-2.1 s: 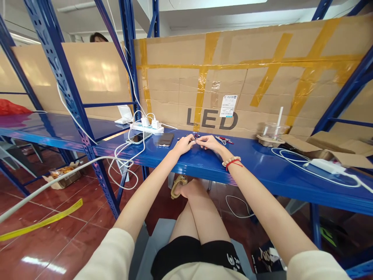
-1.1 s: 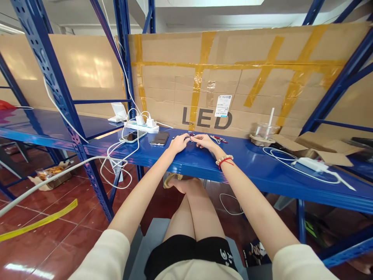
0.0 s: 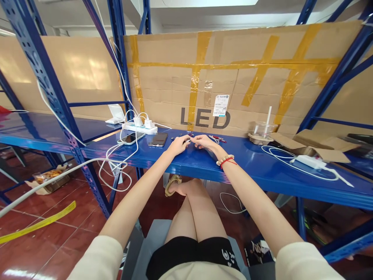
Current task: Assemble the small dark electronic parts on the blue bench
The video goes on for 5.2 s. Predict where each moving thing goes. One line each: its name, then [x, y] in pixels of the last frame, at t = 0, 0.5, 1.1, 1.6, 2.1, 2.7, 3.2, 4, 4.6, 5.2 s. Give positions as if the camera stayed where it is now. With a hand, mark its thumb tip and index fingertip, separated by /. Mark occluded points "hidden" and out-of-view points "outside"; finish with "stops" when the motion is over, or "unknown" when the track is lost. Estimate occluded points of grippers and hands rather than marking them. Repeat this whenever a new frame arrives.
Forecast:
small dark electronic part: [191, 139] [197, 135] [200, 140] hidden hidden hidden hidden hidden hidden hidden
left hand: [190, 142]/[193, 139] [185, 135]/[186, 135] [184, 135]/[185, 137] [185, 137]/[184, 141] [185, 137]/[184, 143] [186, 134]/[183, 140] [183, 136]/[181, 137] [188, 133]/[188, 133] [183, 131]/[182, 134] [182, 132]/[182, 136]
right hand: [188, 139]/[192, 143] [195, 133]/[196, 136] [198, 142]/[195, 139] [196, 143]/[195, 143] [196, 139]/[195, 140] [188, 135]/[190, 143] [189, 136]/[192, 144] [190, 130]/[190, 140] [187, 137]/[185, 135] [190, 138]/[189, 138]

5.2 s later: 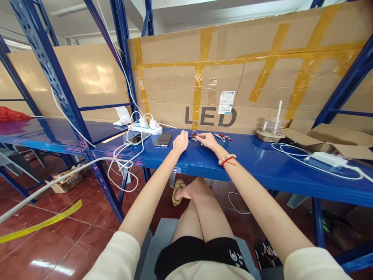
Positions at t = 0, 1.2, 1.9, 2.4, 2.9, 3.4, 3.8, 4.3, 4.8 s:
left hand: [187, 131]/[187, 136] [193, 140]/[192, 139] [190, 142]/[192, 141] [190, 144]/[192, 142] [191, 144]/[193, 143] [191, 143]/[195, 142] [192, 141]/[195, 141] [193, 138]/[190, 131] [193, 136]/[192, 138]

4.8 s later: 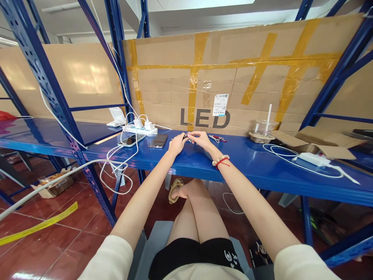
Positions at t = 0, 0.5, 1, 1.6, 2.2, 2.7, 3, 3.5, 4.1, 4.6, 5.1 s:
small dark electronic part: [186, 135] [186, 136] [187, 136] [188, 136] [189, 136] [189, 138] [190, 138] [191, 139] [190, 138] [199, 142] hidden
right hand: [187, 135]/[186, 135] [187, 136]/[187, 138] [187, 135]/[188, 139] [188, 135]/[188, 138] [188, 136]/[189, 136] [189, 139]/[189, 139] [188, 141]/[190, 141] [188, 139]/[190, 141] [189, 136]/[189, 139] [201, 136]/[201, 136] [197, 143]/[196, 142]

